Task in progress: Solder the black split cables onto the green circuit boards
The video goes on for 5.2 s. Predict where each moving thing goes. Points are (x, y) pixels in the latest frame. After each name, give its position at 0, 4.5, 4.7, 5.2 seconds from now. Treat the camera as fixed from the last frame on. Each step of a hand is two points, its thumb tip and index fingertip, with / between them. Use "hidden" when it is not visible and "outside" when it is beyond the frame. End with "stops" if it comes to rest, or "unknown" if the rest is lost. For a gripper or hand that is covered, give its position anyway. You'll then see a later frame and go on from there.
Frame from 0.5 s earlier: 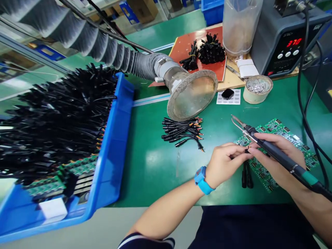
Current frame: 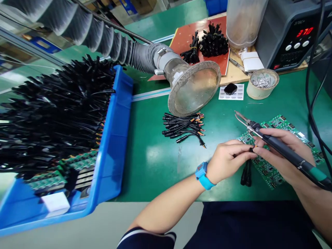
soldering iron: (285, 152) (272, 188) (272, 188) (269, 185)
black split cable: (247, 165) (221, 149) stops
left hand: (257, 156)/(258, 153) (235, 150)/(237, 142) stops
right hand: (257, 149)/(262, 131) (263, 188)/(259, 182) (262, 190)/(259, 181) (263, 191)/(258, 177)

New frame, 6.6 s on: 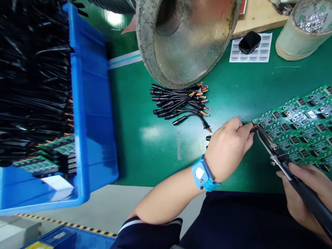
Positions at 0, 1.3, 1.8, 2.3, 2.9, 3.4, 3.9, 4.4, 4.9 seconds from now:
soldering iron: (296, 181) hidden hidden (322, 160) outside (331, 161) (321, 178) (312, 192) (309, 190)
black split cable: hidden hidden (183, 103) (202, 109) (269, 169) (268, 144) (250, 147) (253, 145) (252, 145)
left hand: (252, 135)/(252, 125) (253, 134)/(249, 124) (194, 103)/(192, 98) (212, 114)/(217, 99) (294, 161)/(280, 155) (278, 153)/(271, 154) (264, 150)/(262, 140) (262, 149)/(257, 141) (262, 149)/(256, 139)

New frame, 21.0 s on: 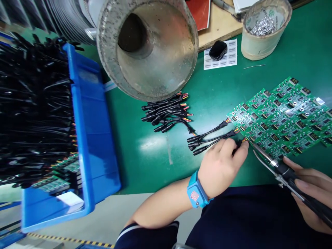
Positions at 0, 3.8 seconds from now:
black split cable: (236, 147) (217, 144)
left hand: (240, 152)/(246, 142) (205, 124)/(206, 121)

